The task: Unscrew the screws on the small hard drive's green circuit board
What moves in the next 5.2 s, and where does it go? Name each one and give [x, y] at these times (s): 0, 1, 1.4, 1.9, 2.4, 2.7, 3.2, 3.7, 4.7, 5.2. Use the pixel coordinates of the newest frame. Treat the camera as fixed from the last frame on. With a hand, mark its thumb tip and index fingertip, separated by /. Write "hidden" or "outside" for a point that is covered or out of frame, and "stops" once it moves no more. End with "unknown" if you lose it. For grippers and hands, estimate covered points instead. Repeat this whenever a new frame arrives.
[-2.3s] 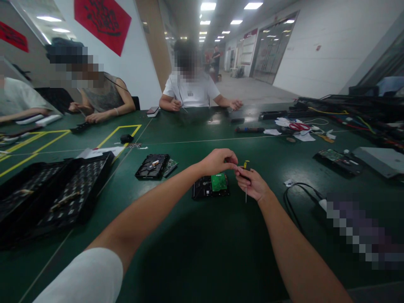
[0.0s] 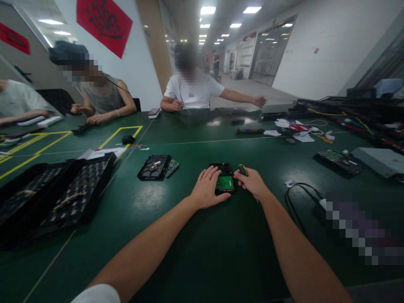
yellow and black screwdriver: [246, 174] [242, 176] [243, 175] [241, 175] [239, 177] [239, 176] [240, 175] [240, 175] [248, 166] [248, 163]
left hand: [229, 196]/[223, 170] [228, 199]/[225, 176] [209, 171]/[210, 171] [225, 192]/[227, 183] [226, 197]/[230, 186] stops
right hand: [234, 172]/[235, 174] [231, 175]/[232, 176] [232, 175]/[233, 176] [231, 176]/[233, 178] [231, 178]/[233, 180] [231, 178]/[233, 179] [232, 176]/[233, 178] [231, 177]/[233, 178] [243, 165]/[245, 155] [245, 164]/[250, 150]

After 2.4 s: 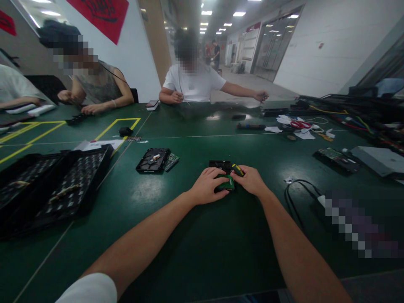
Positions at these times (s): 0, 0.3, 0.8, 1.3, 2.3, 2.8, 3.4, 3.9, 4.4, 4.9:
yellow and black screwdriver: [240, 173] [241, 171] [241, 171] [241, 171] [250, 162] [251, 159] [247, 158] [246, 159] stops
right hand: [232, 173]/[234, 175] [232, 174]/[234, 174] [233, 171]/[234, 173] [232, 172]/[234, 174] [245, 160]/[247, 151] [247, 160]/[253, 145] [242, 161]/[256, 147] [241, 161]/[253, 147] stops

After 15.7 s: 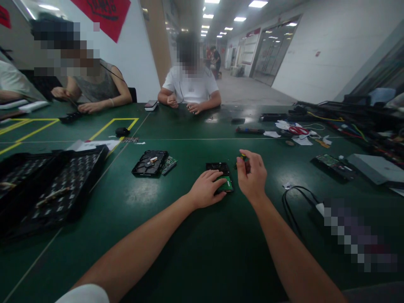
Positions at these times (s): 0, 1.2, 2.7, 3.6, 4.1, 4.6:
black hard drive with green circuit board: [219, 178] [212, 167] [214, 165] [214, 164] [216, 171] [222, 184]
yellow and black screwdriver: [243, 162] [224, 146] [225, 146] [229, 140] [233, 149] [239, 165]
left hand: [225, 194]/[227, 181] [219, 182]/[220, 169] [219, 180]/[220, 167] [219, 179]/[220, 166] [221, 186]/[223, 172] [227, 203]/[229, 187]
right hand: [240, 160]/[240, 151] [225, 140]/[223, 141] [224, 142]/[224, 142] [222, 137]/[224, 137] [229, 150]/[231, 138] [235, 169]/[243, 152]

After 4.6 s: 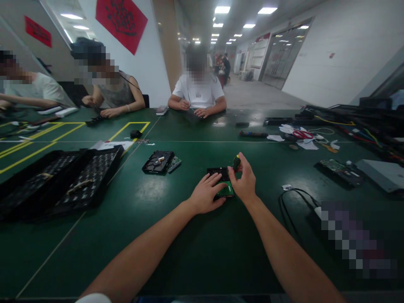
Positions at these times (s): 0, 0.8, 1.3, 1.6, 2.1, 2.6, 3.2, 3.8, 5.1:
right hand: [232, 168]/[239, 153] [236, 169]/[245, 153] [232, 170]/[241, 154] [234, 170]/[243, 154] [234, 170]/[246, 153] [236, 169]/[248, 153] [233, 169]/[243, 155] stops

